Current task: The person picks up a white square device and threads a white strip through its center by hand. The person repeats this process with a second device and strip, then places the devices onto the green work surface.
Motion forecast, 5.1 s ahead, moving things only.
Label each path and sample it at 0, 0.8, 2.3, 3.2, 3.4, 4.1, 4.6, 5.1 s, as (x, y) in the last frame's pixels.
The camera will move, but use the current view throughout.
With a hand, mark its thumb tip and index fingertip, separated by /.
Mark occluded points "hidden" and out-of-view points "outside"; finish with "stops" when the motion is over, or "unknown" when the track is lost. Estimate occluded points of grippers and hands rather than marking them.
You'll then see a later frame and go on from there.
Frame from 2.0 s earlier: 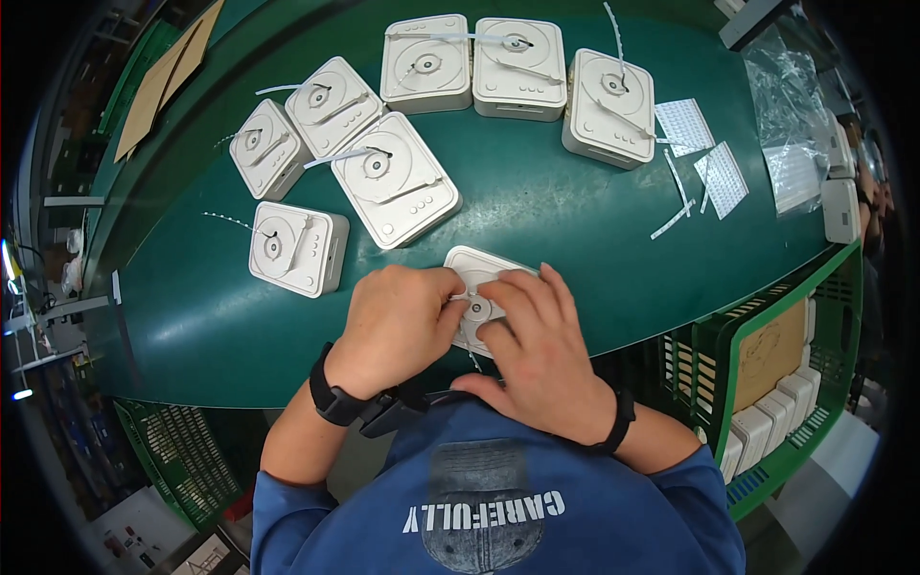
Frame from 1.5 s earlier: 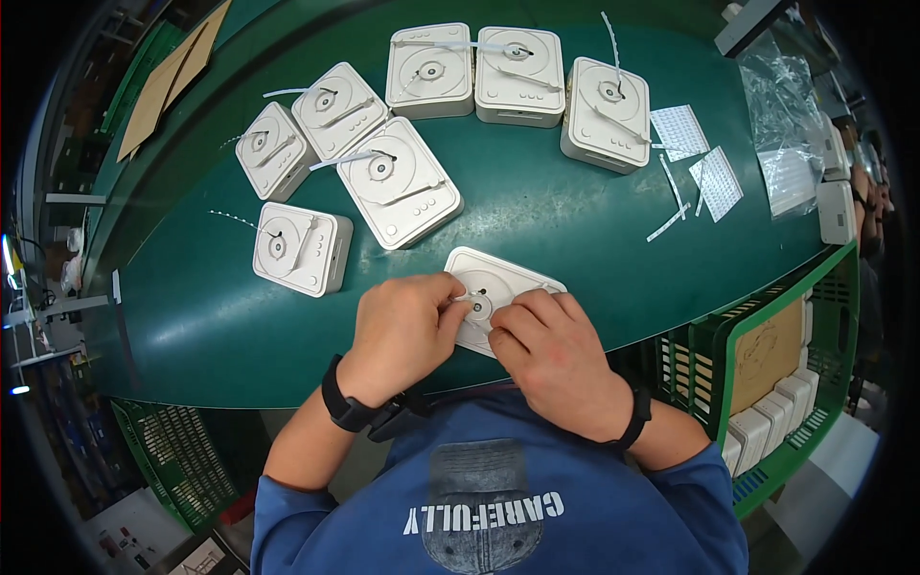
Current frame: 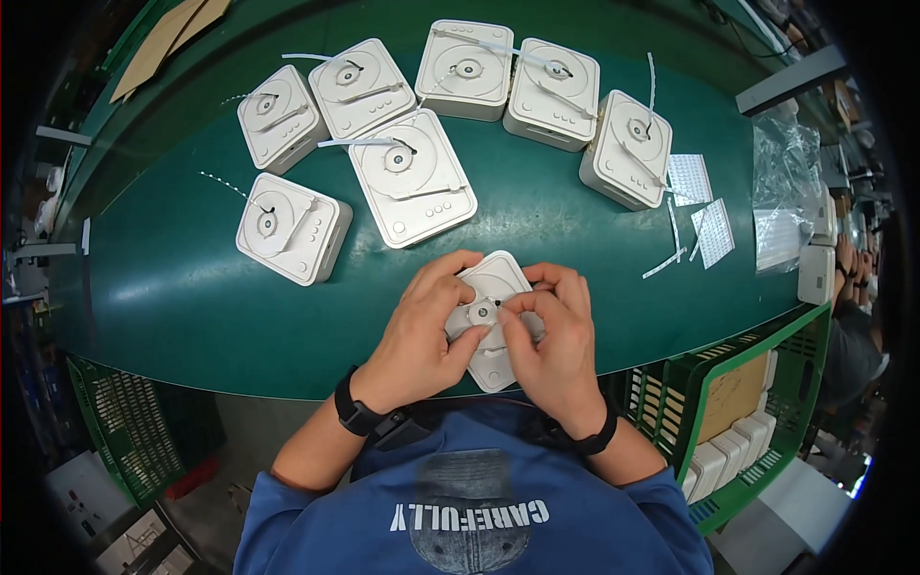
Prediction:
white square device: (492, 319) (483, 313) (501, 307) (730, 35) stops
white square device: (411, 177) (411, 177) (411, 177) (458, 214) (488, 258) (498, 278) stops
left hand: (480, 335)/(471, 305) (494, 324)/(474, 305) (495, 326)/(476, 293) (476, 307)/(467, 277) (502, 366)/(498, 342) (466, 269)/(472, 253) (471, 267)/(477, 257) (469, 263)/(480, 252)
right hand: (505, 320)/(510, 311) (510, 313)/(511, 305) (526, 370)/(521, 308) (583, 30)/(587, 14) (515, 241)/(508, 219) (501, 271)/(499, 258) (507, 275)/(504, 262) (503, 276)/(501, 268)

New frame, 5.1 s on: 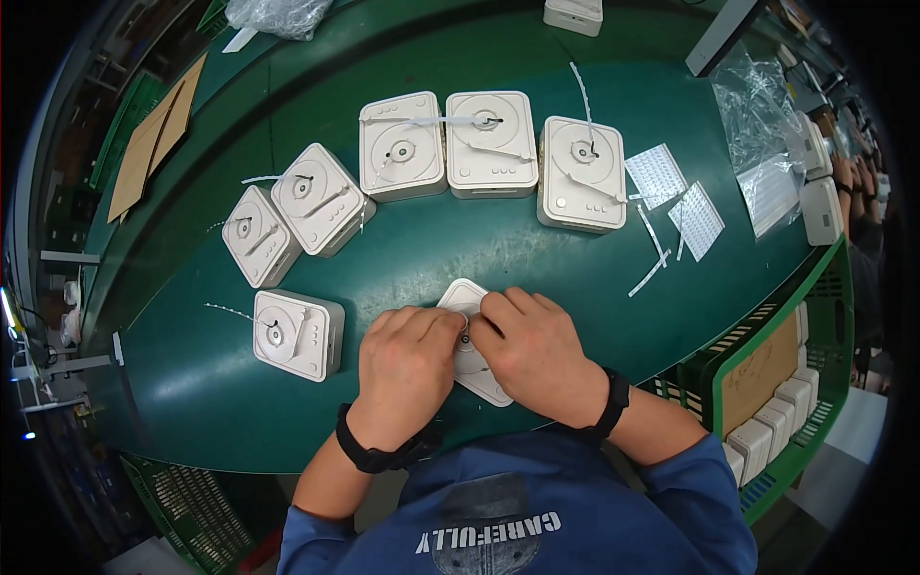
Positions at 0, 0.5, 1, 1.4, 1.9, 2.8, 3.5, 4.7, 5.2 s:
left hand: (451, 333)/(458, 323) (452, 337)/(459, 324) (457, 333)/(459, 323) (457, 331)/(450, 325) (460, 335)/(449, 322) (453, 338)/(450, 330) (448, 324)/(445, 311) (465, 355)/(453, 341) (470, 346)/(452, 331)
right hand: (487, 336)/(483, 330) (485, 335)/(482, 328) (484, 331)/(478, 322) (483, 329)/(479, 323) (476, 327)/(474, 321) (480, 339)/(480, 327) (450, 391)/(456, 373) (504, 349)/(494, 333) (505, 337)/(492, 325)

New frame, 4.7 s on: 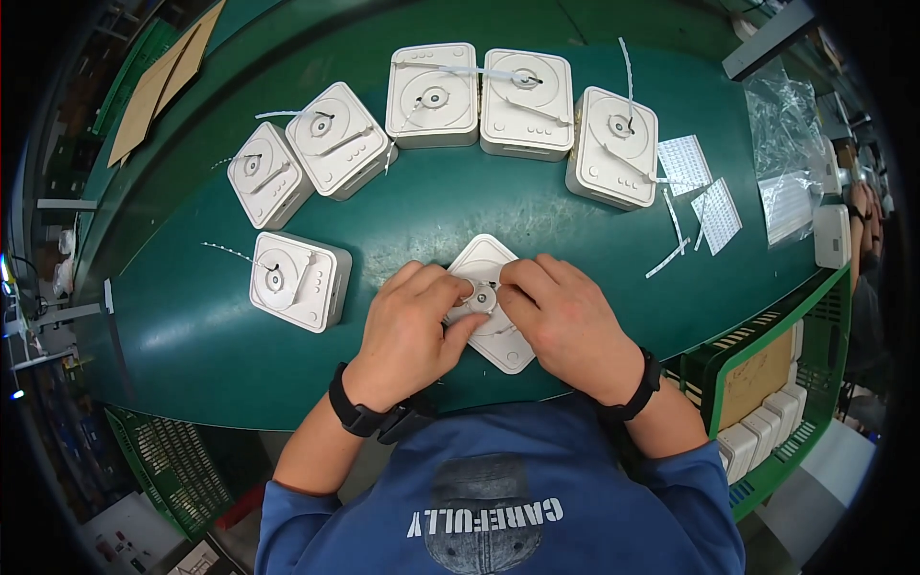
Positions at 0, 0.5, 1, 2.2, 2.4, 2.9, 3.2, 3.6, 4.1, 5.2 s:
white square device: (492, 303) (494, 305) (489, 303) (485, 323) (487, 322) (487, 321) (485, 316) (489, 323) (487, 317) outside
white square device: (526, 103) (526, 103) (526, 103) (526, 103) (526, 103) (526, 103) (526, 103) (526, 103) (526, 103) (541, 129)
left hand: (475, 317)/(465, 299) (481, 308)/(465, 289) (485, 308)/(464, 290) (498, 323)/(476, 307) (502, 322)/(479, 305) (500, 325)/(477, 306) (499, 328)/(478, 309) (487, 331)/(472, 306) (490, 332)/(472, 302) (444, 303)/(425, 288)
right hand: (518, 313)/(509, 295) (519, 301)/(509, 287) (519, 294)/(506, 284) (513, 311)/(514, 302) (512, 308)/(514, 298) (510, 311)/(512, 303) (512, 312)/(510, 301) (522, 332)/(515, 314) (525, 365)/(510, 308) (530, 85)/(526, 75)

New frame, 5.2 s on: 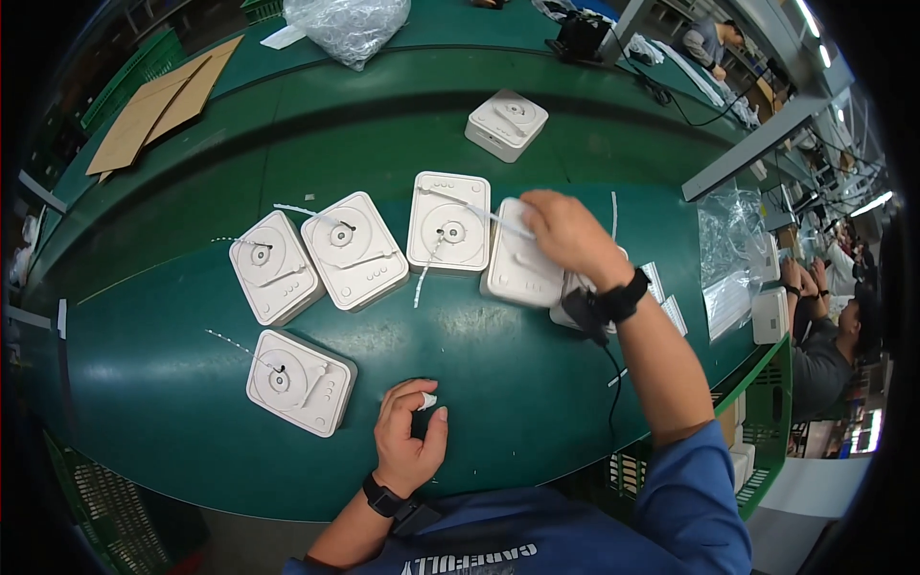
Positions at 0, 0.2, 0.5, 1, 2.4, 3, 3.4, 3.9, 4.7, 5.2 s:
white square device: (525, 254) (517, 324) (488, 429) (489, 429) (492, 428) (495, 427) (495, 427) (493, 435) stops
left hand: (439, 411)/(427, 399) (442, 419)/(425, 407) (458, 436)/(457, 419) (469, 436)/(474, 428) (479, 429)/(490, 411) (477, 422)/(491, 405) (471, 413)/(486, 406) (470, 423)/(478, 417) (470, 423)/(480, 415) (470, 423)/(473, 414)
right hand: (527, 219)/(523, 207) (521, 280)/(505, 264) (493, 404)/(479, 386) (493, 430)/(496, 422) (503, 434)/(502, 414) (502, 441)/(501, 408) (501, 422)/(503, 409) (496, 427)/(499, 421) (499, 432)/(502, 422) (492, 422)/(496, 417)

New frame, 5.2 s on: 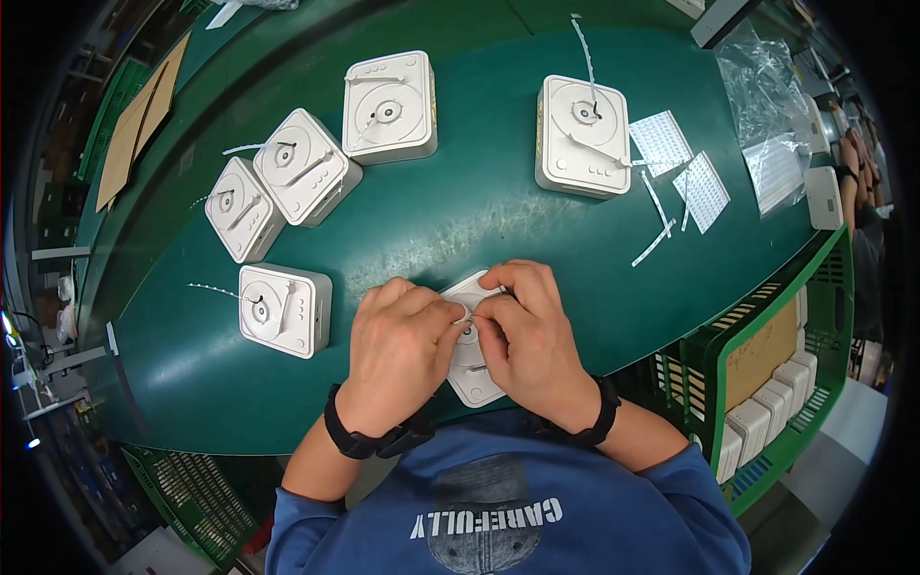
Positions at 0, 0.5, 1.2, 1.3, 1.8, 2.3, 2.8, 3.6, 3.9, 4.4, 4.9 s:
left hand: (456, 327)/(456, 315) (450, 324)/(451, 318) (449, 308)/(453, 301) (448, 307)/(452, 301) (448, 304)/(452, 296) (452, 308)/(452, 298) (458, 322)/(452, 316) (473, 339)/(457, 318) (476, 336)/(456, 316) (484, 339)/(461, 321) (492, 338)/(468, 320)
right hand: (483, 322)/(483, 315) (482, 318)/(481, 313) (431, 386)/(448, 355) (429, 379)/(446, 349) (435, 376)/(445, 355) (465, 377)/(461, 367) (511, 357)/(498, 342) (505, 327)/(493, 316) (502, 319)/(498, 312) (504, 326)/(503, 319) (505, 323)/(506, 320)

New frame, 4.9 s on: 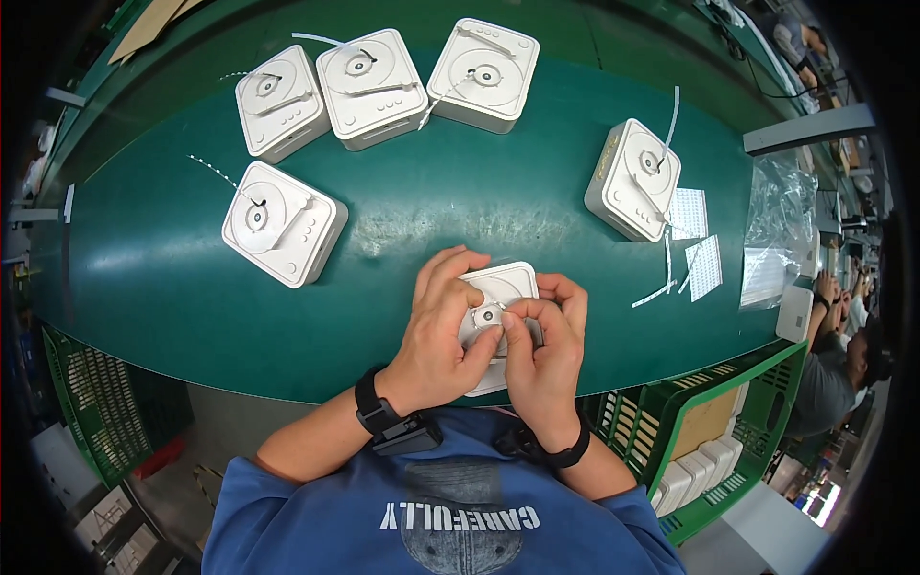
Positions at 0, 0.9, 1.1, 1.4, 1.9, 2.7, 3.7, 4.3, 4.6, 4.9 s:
white square device: (496, 325) (471, 337) (468, 338) (467, 335) (582, 100) (622, 45) stops
white square device: (634, 180) (634, 180) (634, 180) (634, 180) (634, 180) (637, 183) (496, 327) (488, 328) (482, 323) (480, 322)
left hand: (490, 329)/(479, 304) (484, 336)/(469, 311) (485, 337)/(469, 313) (479, 339)/(465, 293) (449, 291)/(443, 254) (457, 290)/(448, 262) (459, 314)/(456, 278) (461, 316)/(462, 310) (472, 313)/(467, 300) (476, 309)/(469, 302)
right hand: (509, 319)/(512, 316) (501, 325)/(510, 320) (500, 326)/(507, 320) (495, 386)/(509, 319) (600, 102)/(620, 76) (650, 150)/(652, 153) (494, 322)/(500, 311) (485, 320)/(486, 308) (473, 323)/(474, 307) (468, 314)/(471, 301)

